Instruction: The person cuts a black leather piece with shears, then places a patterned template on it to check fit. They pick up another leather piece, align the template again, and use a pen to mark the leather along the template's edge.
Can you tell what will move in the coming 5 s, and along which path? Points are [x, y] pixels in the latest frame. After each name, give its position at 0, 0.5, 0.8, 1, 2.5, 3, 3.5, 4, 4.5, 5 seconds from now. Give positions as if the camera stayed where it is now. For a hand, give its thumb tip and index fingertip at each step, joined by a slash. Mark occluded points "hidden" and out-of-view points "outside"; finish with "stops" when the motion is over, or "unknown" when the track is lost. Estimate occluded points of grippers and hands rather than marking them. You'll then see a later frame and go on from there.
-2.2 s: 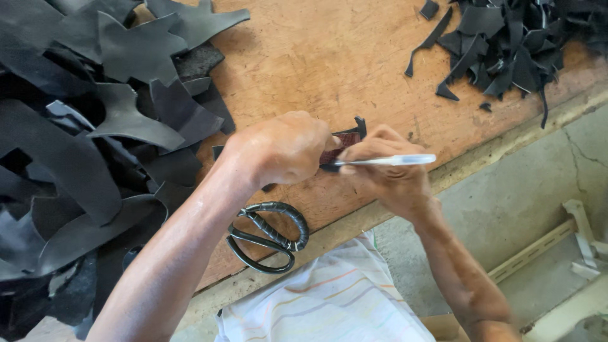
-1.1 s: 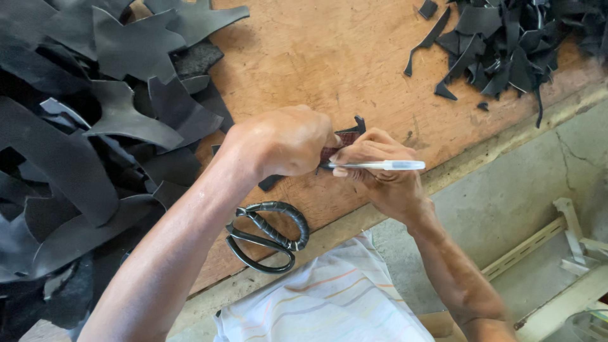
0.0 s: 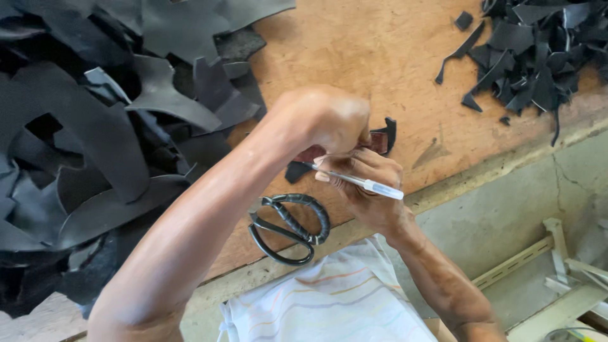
white translucent pen: [359, 181] [346, 177] [341, 181] [349, 182] [409, 173] [394, 180] [379, 185] [359, 130] [343, 136] [365, 140]
reddish-brown patterned template: [337, 149] [343, 148] [343, 148] [343, 148] [339, 151] [338, 150] [337, 148] [318, 145] [317, 148] [345, 152]
left hand: [332, 146]/[345, 154] [349, 141]/[356, 141] [348, 143]/[354, 143] [348, 142]/[352, 143] [342, 148]/[354, 157] [340, 147]/[351, 158] [339, 152]/[354, 151] [327, 160]/[358, 141] [320, 170]/[328, 125] [324, 166]/[335, 127]
right hand: [319, 175]/[322, 166] [315, 168]/[312, 161] [303, 170]/[304, 165] [306, 171]/[305, 162] [366, 167]/[369, 161] [350, 168]/[346, 160] [338, 185]/[327, 174] [359, 158]/[368, 128] [351, 161]/[359, 134] [382, 166]/[385, 133]

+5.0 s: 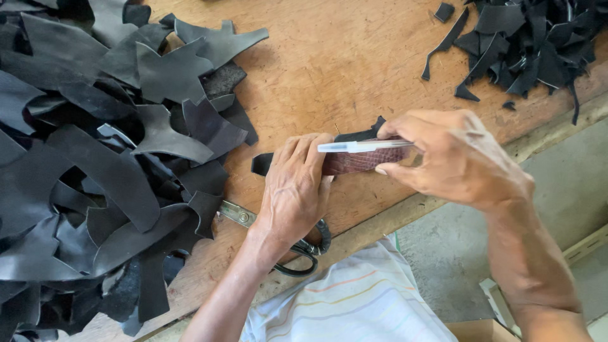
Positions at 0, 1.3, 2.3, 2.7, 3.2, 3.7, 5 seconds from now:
white translucent pen: [366, 145] [408, 156] [396, 164] [402, 159] [401, 161] [392, 174] [384, 179]
reddish-brown patterned template: [347, 160] [350, 172] [346, 174] [352, 172] [351, 173] [343, 184] [335, 186]
left hand: [329, 176]/[331, 138] [344, 223]/[337, 195] [326, 221]/[302, 186] [333, 220]/[301, 185] [333, 220]/[300, 186] [323, 228]/[290, 191] [322, 234]/[305, 194]
right hand: [386, 169]/[385, 135] [392, 179]/[392, 146] [383, 181]/[387, 150] [389, 177]/[392, 147] [387, 178]/[390, 148] [380, 193]/[384, 163] [379, 192]/[378, 161]

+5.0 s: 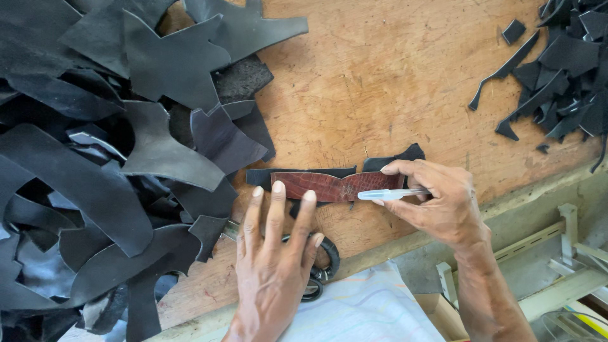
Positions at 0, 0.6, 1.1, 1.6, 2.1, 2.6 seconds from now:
white translucent pen: [394, 194] [446, 128] [504, 68] stops
reddish-brown patterned template: [337, 187] [332, 184] [329, 185] [327, 179] [323, 177] [326, 181]
short curved black leather piece: [393, 165] [393, 165] [393, 165] [393, 165] [396, 162] [376, 168]
left hand: [318, 238]/[307, 196] [332, 230]/[310, 194] [308, 219]/[316, 188] [308, 184]/[328, 159] [310, 178]/[323, 165] [303, 184]/[321, 167]
right hand: [381, 200]/[388, 170] [423, 190]/[463, 120] [399, 203]/[412, 141] [402, 174]/[400, 137] [412, 161]/[415, 135] [395, 168]/[397, 144]

